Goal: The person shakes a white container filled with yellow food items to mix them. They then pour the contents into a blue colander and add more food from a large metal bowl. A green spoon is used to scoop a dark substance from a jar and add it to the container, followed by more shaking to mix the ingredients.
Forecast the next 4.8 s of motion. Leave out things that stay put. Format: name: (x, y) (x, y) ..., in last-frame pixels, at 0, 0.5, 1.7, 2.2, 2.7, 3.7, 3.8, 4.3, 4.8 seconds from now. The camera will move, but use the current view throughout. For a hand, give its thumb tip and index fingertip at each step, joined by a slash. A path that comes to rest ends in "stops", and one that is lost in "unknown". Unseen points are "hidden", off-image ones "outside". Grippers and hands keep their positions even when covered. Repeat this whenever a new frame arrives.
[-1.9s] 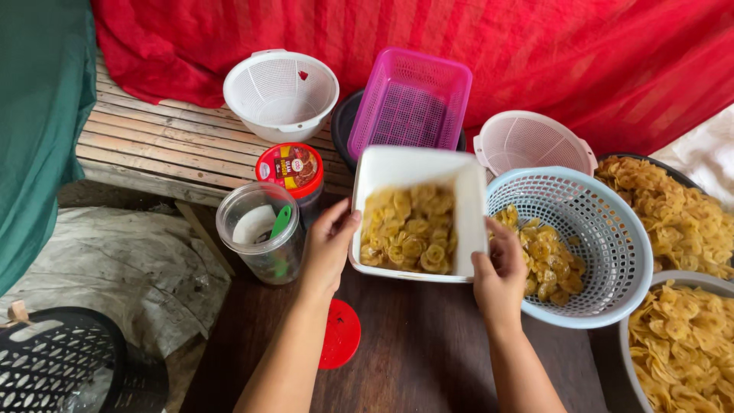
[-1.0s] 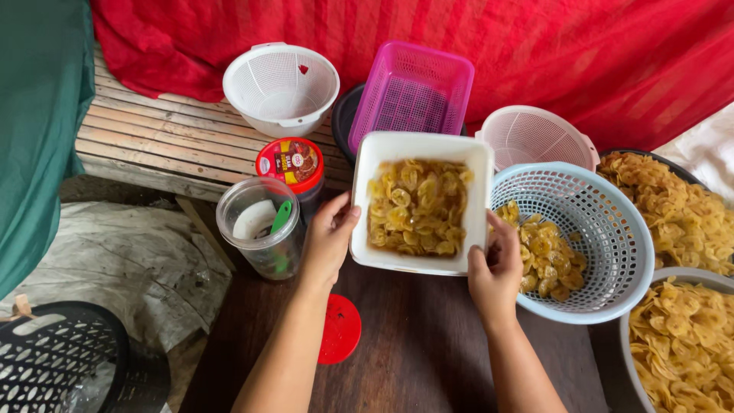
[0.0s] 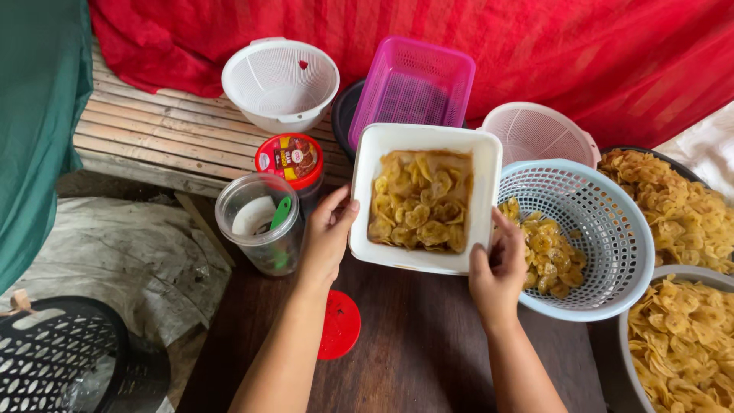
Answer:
white square plastic container: (424, 200) (428, 203) (419, 216) (417, 224) (429, 199) (674, 159) (667, 163) (677, 183) (687, 191)
batch of glazed banana chips: (420, 201) (425, 205) (407, 228) (407, 230) (413, 207) (590, 235) (572, 251) (561, 257) (561, 257)
left hand: (357, 209)/(357, 192) (361, 211)/(360, 198) (362, 204)/(360, 193) (365, 208)/(365, 199) (365, 212)/(358, 187) (489, 215)/(487, 203) (489, 216)/(486, 202) (488, 219)/(483, 203) (487, 216)/(481, 204)
right hand: (482, 247)/(498, 212) (486, 249)/(499, 213) (472, 251)/(481, 218) (474, 255)/(479, 223) (482, 224)/(499, 196) (676, 209)/(664, 187) (669, 211)/(652, 193) (696, 235)/(668, 216) (712, 252)/(694, 230)

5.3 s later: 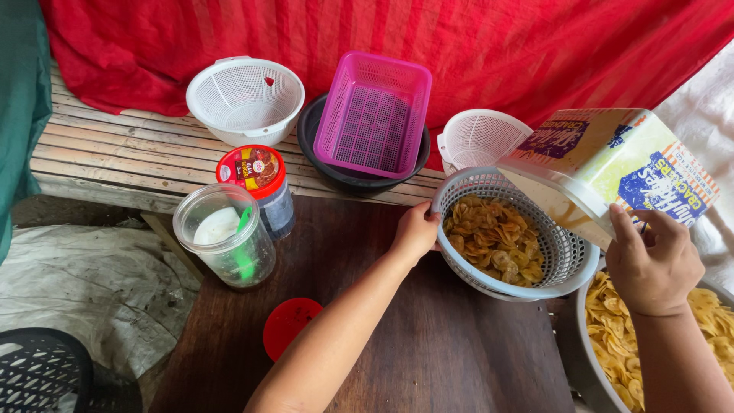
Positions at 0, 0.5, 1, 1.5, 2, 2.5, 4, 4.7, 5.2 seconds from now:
white square plastic container: (608, 178) (609, 177) (609, 176) (612, 175) (619, 173) (447, 153) (377, 247) stops
handful of banana chips: hidden hidden hidden hidden hidden hidden (635, 319) (649, 317) (720, 312)
left hand: (440, 215)/(439, 203) (440, 214)/(439, 204) (440, 213)/(430, 200) (440, 214)/(434, 202) (440, 216)/(435, 204) (373, 176)/(353, 150) (327, 249)/(319, 227) stops
right hand: (632, 228)/(613, 212) (636, 229)/(615, 211) (637, 227)/(613, 210) (638, 229)/(617, 210) (648, 230)/(637, 208) (503, 191)/(521, 150) (603, 322)/(635, 300) (632, 324)/(659, 305) (708, 298)/(711, 291)

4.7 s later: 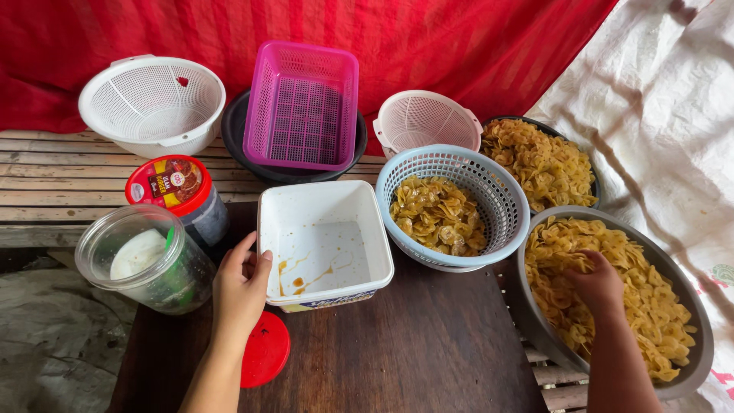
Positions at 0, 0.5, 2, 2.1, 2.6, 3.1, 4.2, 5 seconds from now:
handful of banana chips: (577, 263) (629, 248) (317, 258) (317, 258) (317, 258) (317, 258) (317, 258) hidden
handful of banana chips: hidden hidden (617, 283) (619, 282) (614, 279) (626, 285) (575, 194) (316, 259)
right hand: (564, 272)/(583, 251) (618, 238)/(620, 232) (586, 281)/(638, 276) (587, 282)/(640, 274) (593, 288)/(631, 272) (608, 285)/(637, 276) (576, 193)/(585, 172) (511, 214)/(511, 197)

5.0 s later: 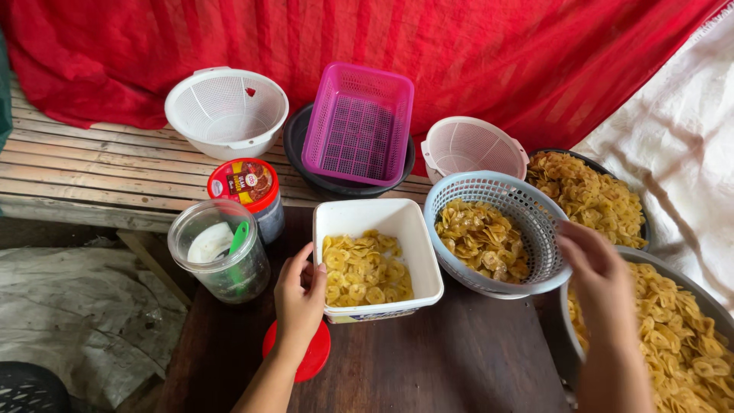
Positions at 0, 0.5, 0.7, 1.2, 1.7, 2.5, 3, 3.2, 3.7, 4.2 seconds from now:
clear plastic jar: (220, 251) (220, 251) (220, 251) (220, 251) (220, 251) (220, 251) (217, 258) (229, 258) (271, 269) (280, 269)
green measuring spoon: (237, 250) (237, 250) (237, 250) (237, 250) (237, 250) (237, 250) (237, 250) (242, 252) (278, 275) hidden
handful of banana chips: hidden (637, 348) (637, 343) (658, 345) (696, 339) (375, 250) (352, 278) hidden hidden hidden
left hand: (323, 267)/(315, 246) (323, 269)/(315, 248) (323, 269)/(315, 248) (323, 269)/(315, 248) (323, 268)/(315, 248) (324, 266)/(311, 246) (166, 228)/(148, 220) (194, 231)/(191, 220) (258, 248)/(255, 232) (270, 248)/(264, 233)
right hand: (566, 247)/(565, 231) (610, 338)/(646, 325) (609, 339)/(641, 329) (646, 333)/(658, 323) (708, 306)/(698, 310) (362, 241)/(376, 222) (329, 234)/(327, 218) (264, 248)/(251, 235) (296, 276)/(293, 273) (287, 280)/(292, 273)

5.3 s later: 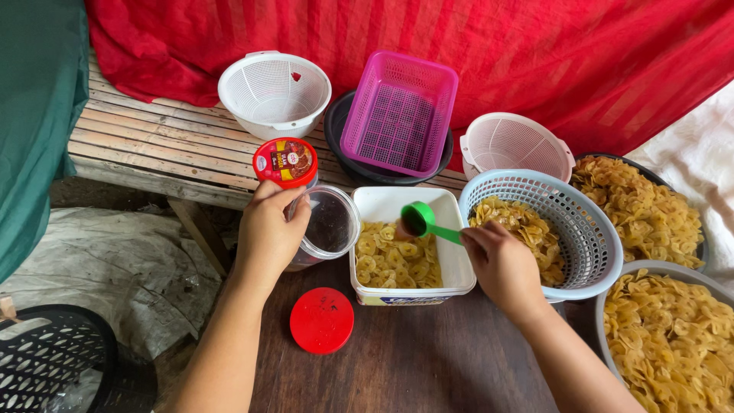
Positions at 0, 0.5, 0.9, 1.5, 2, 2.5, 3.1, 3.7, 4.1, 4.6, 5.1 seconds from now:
green measuring spoon: (434, 227) (413, 198) (318, 239) (320, 230) (382, 213) (426, 232) (322, 231) (323, 229) (378, 203) (413, 219) (326, 223)
right hand: (462, 241)/(463, 233) (452, 209)/(450, 207) (333, 229)/(329, 222) (328, 225)/(328, 227) (432, 213)/(424, 217) (459, 251)/(455, 241) (340, 225)/(339, 221) (334, 224)/(337, 228) (429, 202)/(424, 208) (442, 238)/(442, 227) (349, 217)/(353, 215)

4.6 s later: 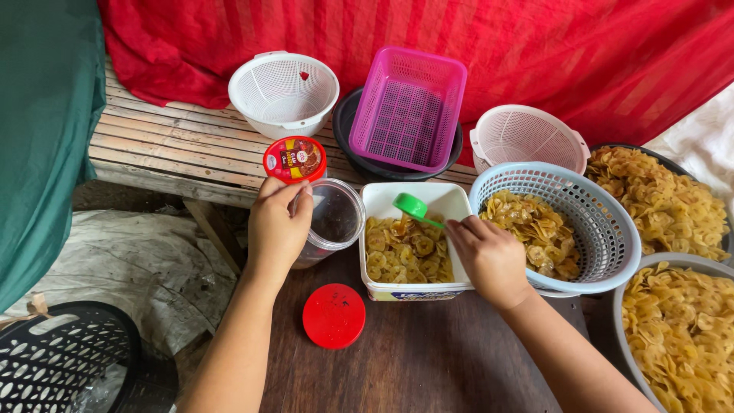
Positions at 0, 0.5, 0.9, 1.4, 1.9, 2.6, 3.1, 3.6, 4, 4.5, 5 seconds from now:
white square plastic container: (419, 241) (419, 241) (419, 241) (419, 241) (419, 241) (419, 241) (419, 241) (421, 175) (409, 204) stops
clear plastic jar: (325, 221) (325, 222) (323, 222) (319, 222) (313, 222) (281, 220) (272, 220) stops
green measuring spoon: (421, 213) (332, 220) (319, 236) (372, 203) (423, 223) (269, 236) stops
left hand: (309, 190)/(308, 185) (314, 193)/(313, 187) (311, 194)/(308, 185) (304, 193)/(304, 185) (291, 191)/(292, 188) (244, 187)/(244, 190) (329, 225)/(316, 206) (350, 185)/(345, 164) (359, 191)/(357, 182) (359, 200)/(359, 190) (352, 200)/(350, 197)
right hand: (451, 232)/(451, 222) (357, 213)/(362, 211) (323, 230)/(323, 227) (426, 198)/(423, 202) (452, 242)/(447, 227) (362, 222)/(372, 197) (460, 254)/(483, 231) (475, 213)/(496, 176) (461, 218)/(467, 188) (464, 225)/(468, 194) (458, 227)/(463, 194)

